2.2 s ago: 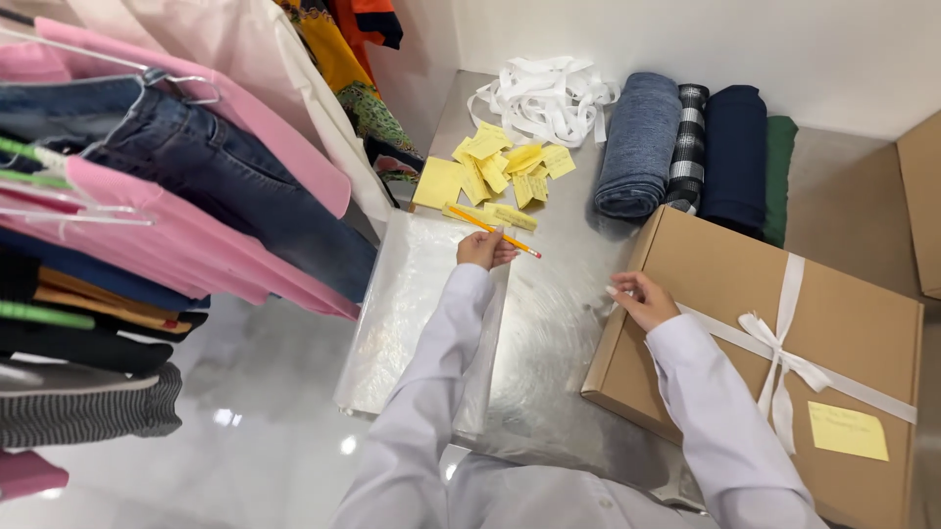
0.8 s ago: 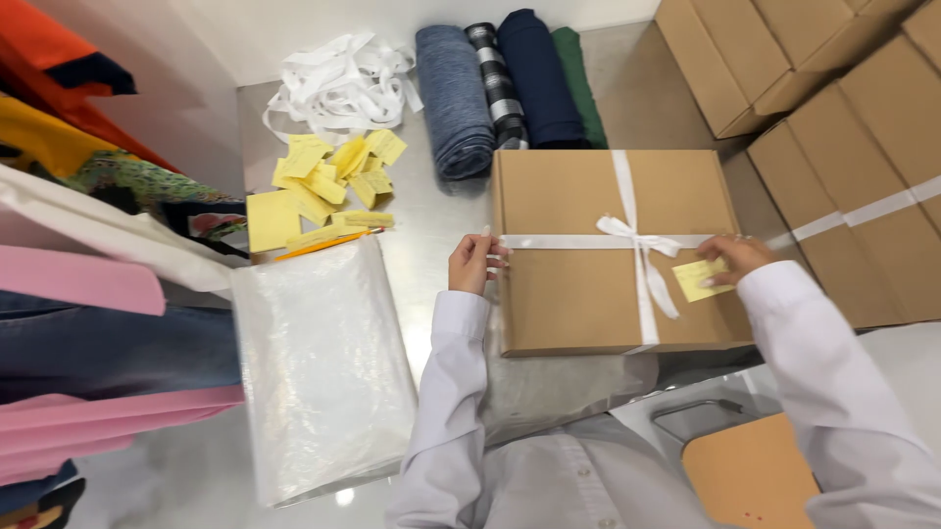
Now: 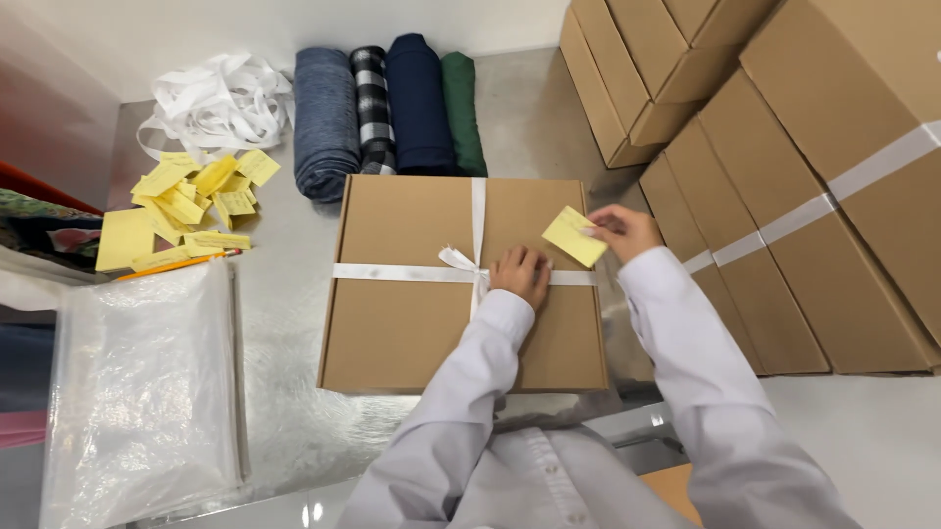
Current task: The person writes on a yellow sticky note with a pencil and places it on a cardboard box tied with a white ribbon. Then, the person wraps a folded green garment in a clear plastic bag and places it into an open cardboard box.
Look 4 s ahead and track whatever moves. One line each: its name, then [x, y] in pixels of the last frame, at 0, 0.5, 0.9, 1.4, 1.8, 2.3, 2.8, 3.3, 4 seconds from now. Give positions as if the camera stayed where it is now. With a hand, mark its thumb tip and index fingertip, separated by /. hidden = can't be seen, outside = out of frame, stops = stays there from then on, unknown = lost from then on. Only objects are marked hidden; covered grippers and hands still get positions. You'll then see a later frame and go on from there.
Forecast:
yellow sticky note with writing: [575, 237] [564, 249] [567, 260] [567, 265] stops
right hand: [585, 232]/[587, 218] [563, 247]/[570, 235] [562, 256]/[567, 246] [565, 257]/[569, 248] [565, 256]/[568, 248] [564, 259]/[568, 250] [565, 259]/[570, 251] [565, 258]/[569, 250] [579, 275]/[596, 248]

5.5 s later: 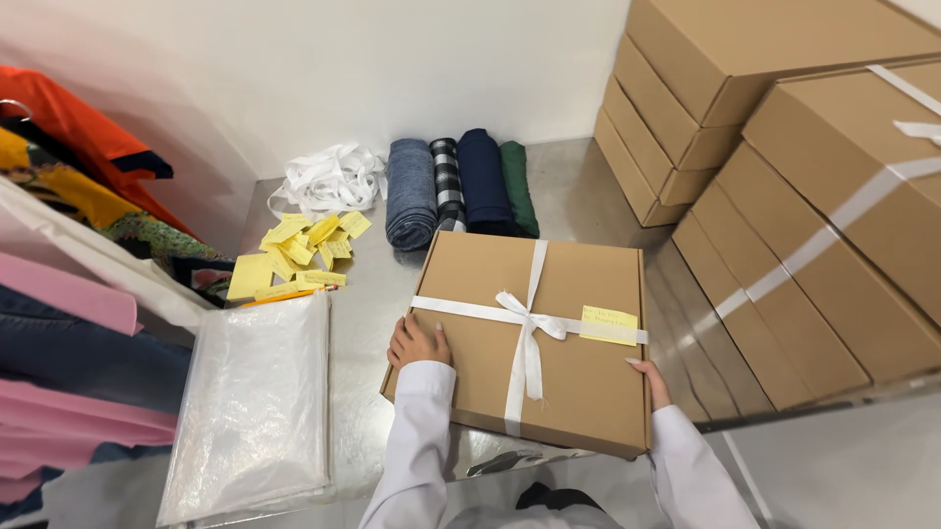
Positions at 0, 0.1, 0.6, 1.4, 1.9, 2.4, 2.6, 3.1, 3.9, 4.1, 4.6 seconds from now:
cardboard box with white ribbon: [526, 331] [534, 335] [626, 273] outside outside outside outside stops
left hand: [439, 326]/[411, 315] [437, 338]/[410, 323] [459, 292]/[440, 289] [935, 173]/[871, 125] outside/[919, 124] [901, 189]/[852, 159] [824, 164]/[782, 150] [760, 131]/[725, 135] [784, 149]/[745, 148] [802, 171]/[761, 166] [801, 200]/[768, 184]
right hand: [625, 356]/[616, 358] [641, 368]/[627, 368] [757, 349]/[752, 356] outside outside outside outside outside outside outside outside

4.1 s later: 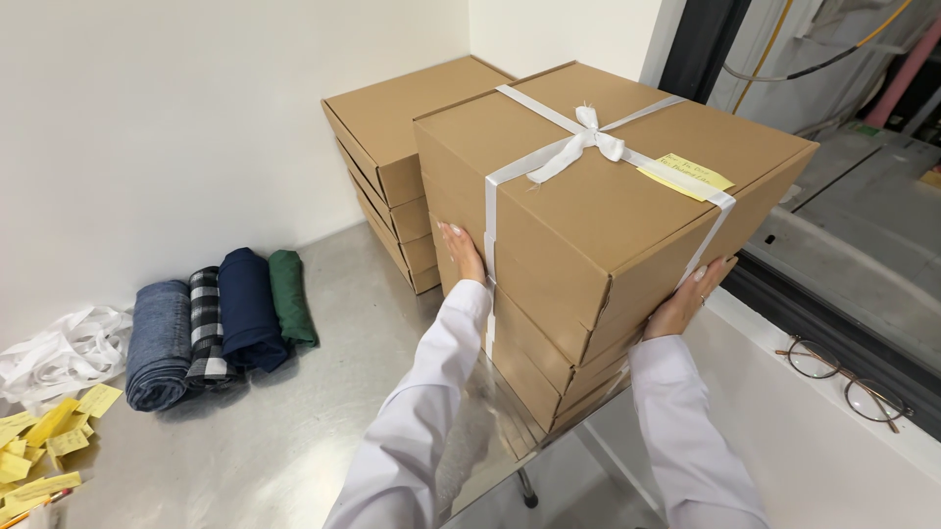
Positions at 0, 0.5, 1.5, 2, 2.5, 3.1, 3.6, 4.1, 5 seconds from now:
left hand: [452, 225]/[442, 223] [421, 263]/[419, 247] outside outside outside outside outside outside outside
right hand: [701, 268]/[726, 254] [664, 309]/[704, 280] [112, 476]/[119, 462] outside/[120, 526] outside outside outside outside/[105, 512] [221, 457]/[231, 451]

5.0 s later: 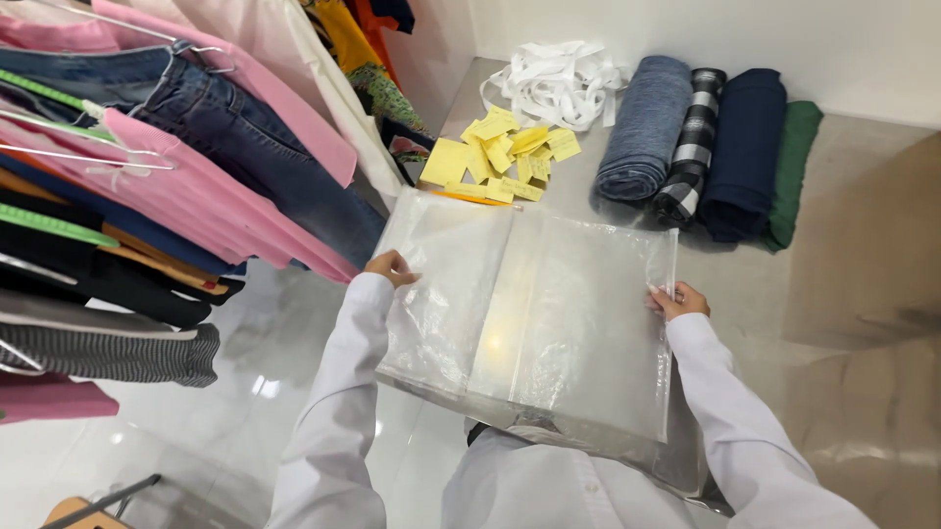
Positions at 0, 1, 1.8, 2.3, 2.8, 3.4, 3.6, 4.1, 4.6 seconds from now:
clear plastic bag: [529, 316] [573, 304] [581, 293] [581, 293] [572, 301] [580, 304] [582, 302] [589, 304] [592, 305]
rolled green garment: [791, 175] [791, 175] [798, 179] [771, 298] [776, 317] stops
left hand: [419, 279]/[407, 270] [690, 231]/[679, 218] [689, 249]/[677, 236] [700, 343]/[675, 321] [668, 330]/[657, 331] [677, 345]/[667, 334] [679, 344]/[667, 333] stops
right hand: [651, 288]/[657, 290] [683, 278]/[686, 267] [786, 221]/[794, 224] [761, 351]/[759, 344] [763, 326]/[798, 315] [674, 319]/[675, 312] [675, 323]/[672, 316] [682, 404]/[676, 356] [691, 396]/[680, 357]

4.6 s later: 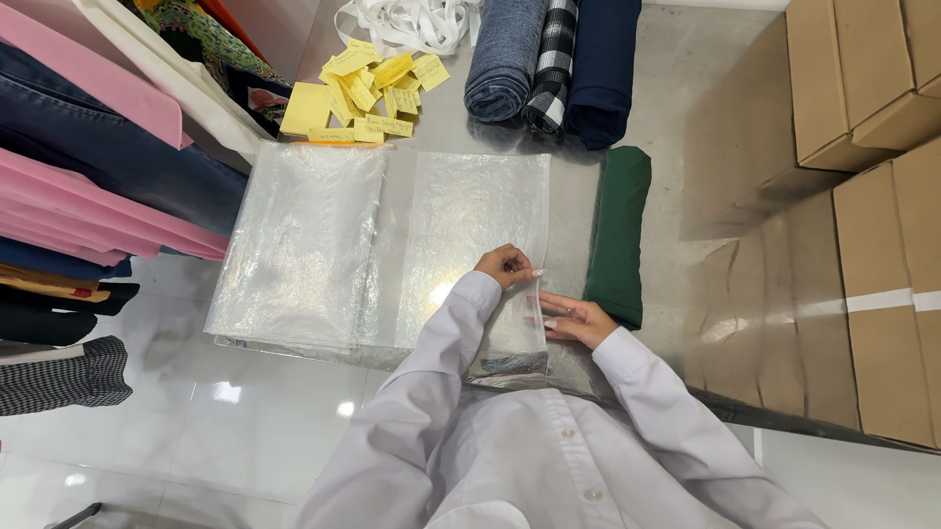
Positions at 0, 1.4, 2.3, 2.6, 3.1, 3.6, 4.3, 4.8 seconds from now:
clear plastic bag: [448, 257] [443, 261] [450, 271] [432, 278] [401, 283] [409, 281] [536, 287] [582, 353]
rolled green garment: [617, 237] [617, 237] [562, 247] [548, 248] [555, 268] [591, 325] [532, 275] [479, 260]
left hand: [541, 273]/[529, 269] [522, 264]/[514, 271] [515, 257]/[520, 269] [504, 239]/[504, 254] [493, 241]/[495, 257] [510, 271]/[509, 277] [686, 307]/[673, 316] [699, 353]/[682, 378]
right hand: [546, 327]/[537, 292] [621, 221]/[664, 216] [567, 219]/[542, 217] [534, 241]/[538, 232] [537, 264]/[548, 242] [553, 290]/[562, 294] [534, 225]/[543, 229] [486, 220]/[496, 220]

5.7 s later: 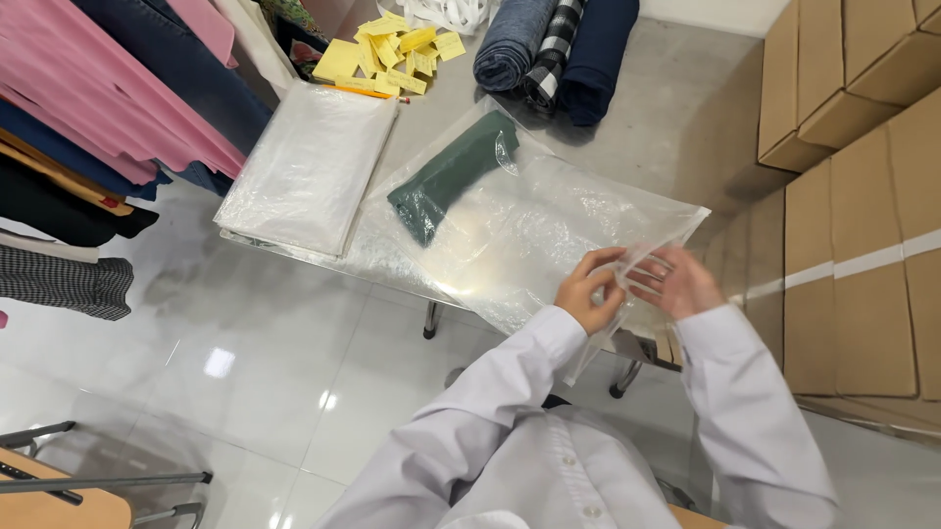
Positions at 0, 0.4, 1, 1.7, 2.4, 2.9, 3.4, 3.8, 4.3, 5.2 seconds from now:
clear plastic bag: [526, 235] [525, 236] [530, 246] [512, 222] [513, 128] [507, 205] [511, 192] stops
rolled green garment: [451, 173] [451, 173] [451, 173] [479, 172] [509, 83] [498, 169] [512, 153] stops
left hand: [620, 286]/[606, 299] [542, 274]/[533, 249] [456, 281]/[426, 260] [407, 224]/[406, 229] [410, 158]/[404, 153] [425, 196]/[418, 206] [427, 184]/[413, 173] [503, 211]/[503, 189] [456, 191]/[443, 171] [679, 18]/[680, 27]
right hand: [674, 249]/[644, 246] [658, 293]/[678, 282] [569, 205]/[585, 181] [611, 159]/[612, 164] [633, 159]/[632, 160] [583, 221]/[588, 229] [598, 225]/[618, 210] [505, 219]/[515, 191] [612, 231]/[625, 212] [938, 55]/[903, 93]

